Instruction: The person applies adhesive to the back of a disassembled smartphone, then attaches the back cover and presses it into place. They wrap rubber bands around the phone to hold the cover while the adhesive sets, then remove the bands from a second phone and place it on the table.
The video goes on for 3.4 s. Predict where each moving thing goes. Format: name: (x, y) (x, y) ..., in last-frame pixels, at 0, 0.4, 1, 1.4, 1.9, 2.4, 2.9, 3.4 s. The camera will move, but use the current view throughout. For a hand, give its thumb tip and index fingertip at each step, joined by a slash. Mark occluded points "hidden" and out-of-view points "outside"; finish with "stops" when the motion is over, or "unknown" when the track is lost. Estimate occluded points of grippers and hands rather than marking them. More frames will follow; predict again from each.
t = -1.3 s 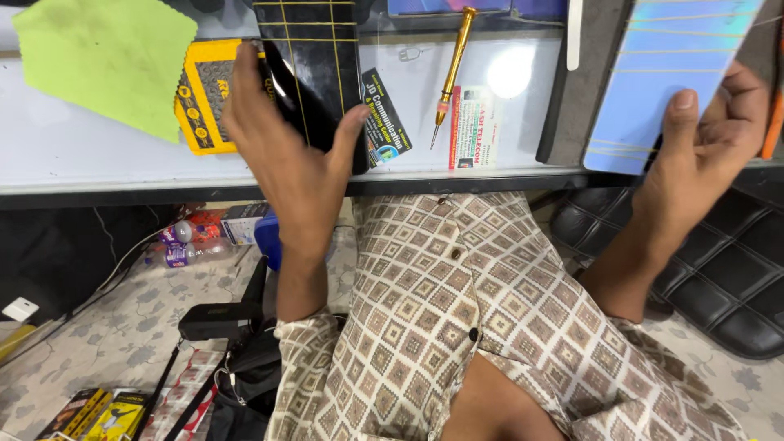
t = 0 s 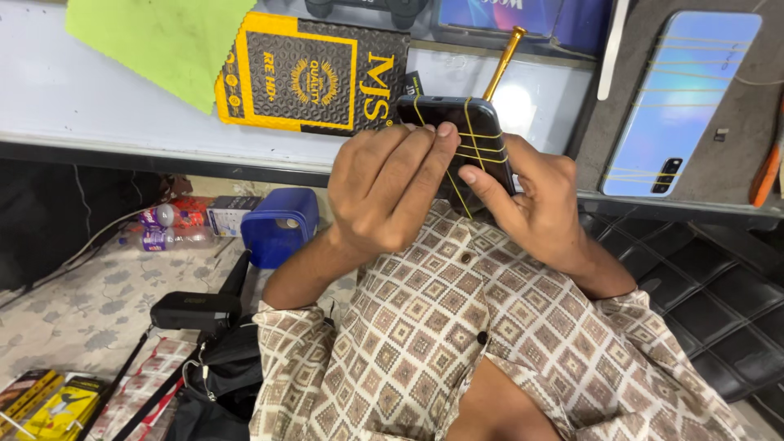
black-screened smartphone: (453, 157) (447, 220) (500, 250) (518, 204) (453, 114) (316, 40) stops
light blue smartphone with rubber bands: (680, 104) (680, 104) (680, 104) (680, 104) (680, 104) (680, 104) (707, 75) outside
yellow rubber band: (478, 147) (443, 217) (478, 256) (483, 212) (283, 142) (348, 174) (391, 188) (552, 172)
left hand: (446, 144)/(449, 125) (450, 240)/(399, 258) (444, 283)/(406, 269) (459, 258)/(449, 238) (265, 150)/(292, 104) (376, 185)/(373, 122) (424, 234)/(411, 121) (576, 209)/(576, 125)
right hand: (464, 172)/(470, 143) (476, 228)/(465, 201) (514, 261)/(486, 214) (526, 202)/(501, 144) (464, 100)/(486, 12) (571, 127)/(630, 86) (602, 122)/(731, 63) (624, 158)/(682, 75)

